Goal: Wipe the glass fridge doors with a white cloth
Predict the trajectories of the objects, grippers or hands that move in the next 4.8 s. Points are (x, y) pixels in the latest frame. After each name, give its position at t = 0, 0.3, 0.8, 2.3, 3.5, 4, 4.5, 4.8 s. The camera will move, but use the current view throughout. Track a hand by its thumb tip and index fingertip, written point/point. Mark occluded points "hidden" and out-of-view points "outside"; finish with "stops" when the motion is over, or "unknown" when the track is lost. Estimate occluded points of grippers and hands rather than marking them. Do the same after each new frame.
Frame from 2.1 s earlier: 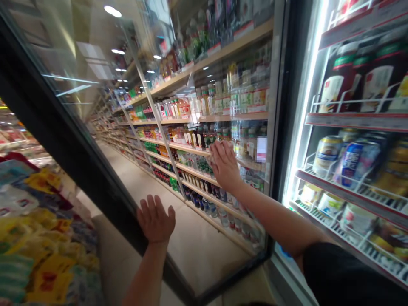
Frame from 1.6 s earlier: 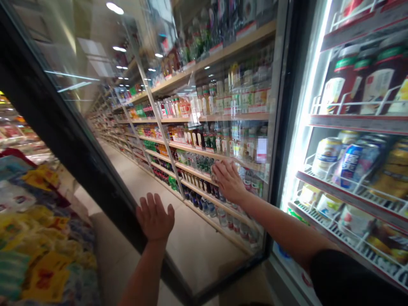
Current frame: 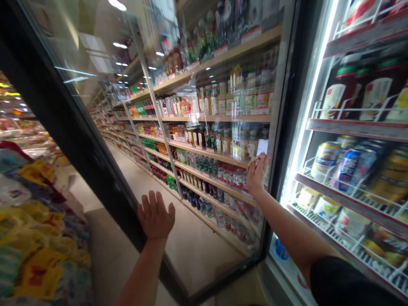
white cloth: (256, 166) (242, 165) (239, 155) (174, 167) (242, 145) (247, 165) (253, 178) (248, 169)
right hand: (253, 165)/(262, 155) (236, 168)/(243, 152) (236, 158)/(243, 143) (170, 181)/(155, 170) (236, 150)/(243, 132) (245, 161)/(254, 148) (251, 173)/(259, 161) (244, 170)/(252, 156)

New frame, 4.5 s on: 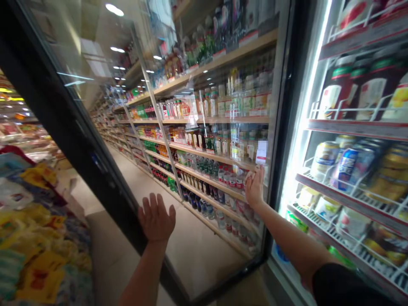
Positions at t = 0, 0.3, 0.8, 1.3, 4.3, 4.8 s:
white cloth: (252, 178) (247, 170) (228, 180) (216, 196) (252, 99) (200, 58)
black-framed glass fridge door: (181, 130) (182, 130) (185, 131) (182, 134) hidden (170, 113)
right hand: (250, 173)/(258, 162) (243, 171)/(251, 157) (223, 190)/(218, 177) (213, 203)/(205, 193) (245, 101)/(250, 90) (182, 63)/(184, 56)

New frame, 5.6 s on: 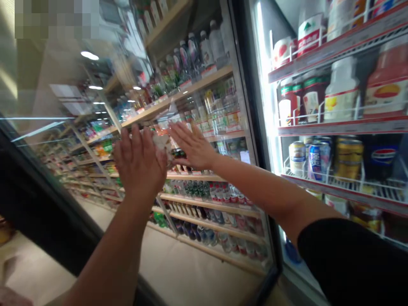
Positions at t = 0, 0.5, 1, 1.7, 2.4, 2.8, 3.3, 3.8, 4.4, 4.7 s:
white cloth: (163, 146) (168, 159) (118, 132) (128, 168) (90, 133) (91, 112) (134, 108) (161, 133) (205, 113) (160, 90)
black-framed glass fridge door: (145, 149) (156, 145) (161, 146) (150, 158) (154, 154) (157, 149) (161, 148) (164, 146) (169, 147) (171, 149)
left hand: (164, 152)/(148, 126) (183, 172)/(180, 153) (150, 148)/(135, 117) (158, 178)/(155, 153) (134, 160)/(132, 133) (135, 135)/(133, 107) (170, 137)/(171, 115) (183, 154)/(189, 134) (210, 123)/(213, 109) (189, 112)/(186, 91)
right hand: (173, 158)/(170, 132) (207, 141)/(208, 121) (209, 141)/(209, 121) (213, 141)/(212, 122) (212, 141)/(210, 124) (213, 141)/(209, 125) (215, 140)/(210, 123) (223, 128)/(222, 112) stops

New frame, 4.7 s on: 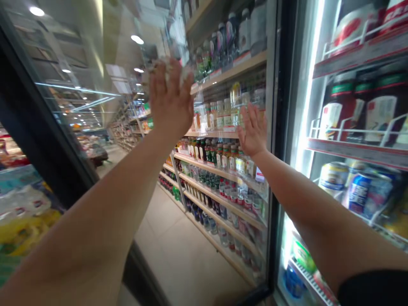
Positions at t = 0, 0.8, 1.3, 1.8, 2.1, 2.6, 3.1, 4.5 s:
white cloth: (170, 76) (186, 122) (144, 118) (128, 123) (156, 131) (172, 107) (144, 108) (145, 201)
black-framed glass fridge door: (177, 138) (181, 146) (183, 144) (185, 144) (187, 144) (188, 143) stops
left hand: (197, 103)/(199, 80) (195, 139)/(202, 118) (176, 145)/(172, 120) (160, 145)/(154, 120) (171, 153)/(176, 133) (192, 133)/(197, 113) (171, 131)/(166, 107) (164, 207)/(158, 194)
right hand: (239, 127)/(242, 107) (228, 127)/(233, 107) (229, 127)/(232, 107) stops

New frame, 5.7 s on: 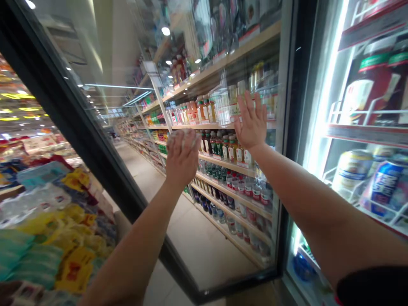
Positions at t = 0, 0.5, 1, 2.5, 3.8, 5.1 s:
white cloth: (184, 141) (201, 130) (168, 85) (174, 149) (187, 191) (205, 159)
left hand: (198, 157)/(203, 140) (211, 149)/(220, 130) (195, 111)/(195, 87) (184, 163)/(191, 147) (186, 195)/(197, 185) (199, 169)/(214, 160)

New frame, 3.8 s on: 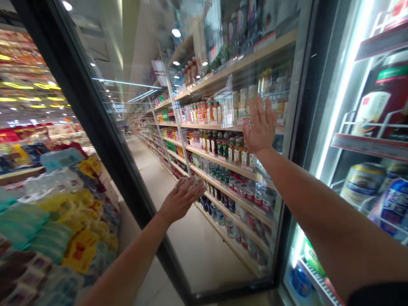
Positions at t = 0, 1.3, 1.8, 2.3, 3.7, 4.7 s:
white cloth: (191, 186) (211, 157) (189, 135) (190, 138) (229, 112) (266, 109)
black-framed glass fridge door: (200, 135) (200, 135) (196, 136) (181, 137) (191, 140) (196, 140)
left hand: (189, 191)/(201, 182) (204, 166)/(219, 158) (194, 154)/(202, 140) (189, 159)/(183, 133) (183, 157)/(168, 131) (184, 157)/(169, 131)
right hand: (245, 120)/(250, 98) (246, 121)/(251, 99) (240, 127)/(239, 103) (187, 158)/(178, 140) (225, 132)/(225, 106) (256, 115)/(265, 93)

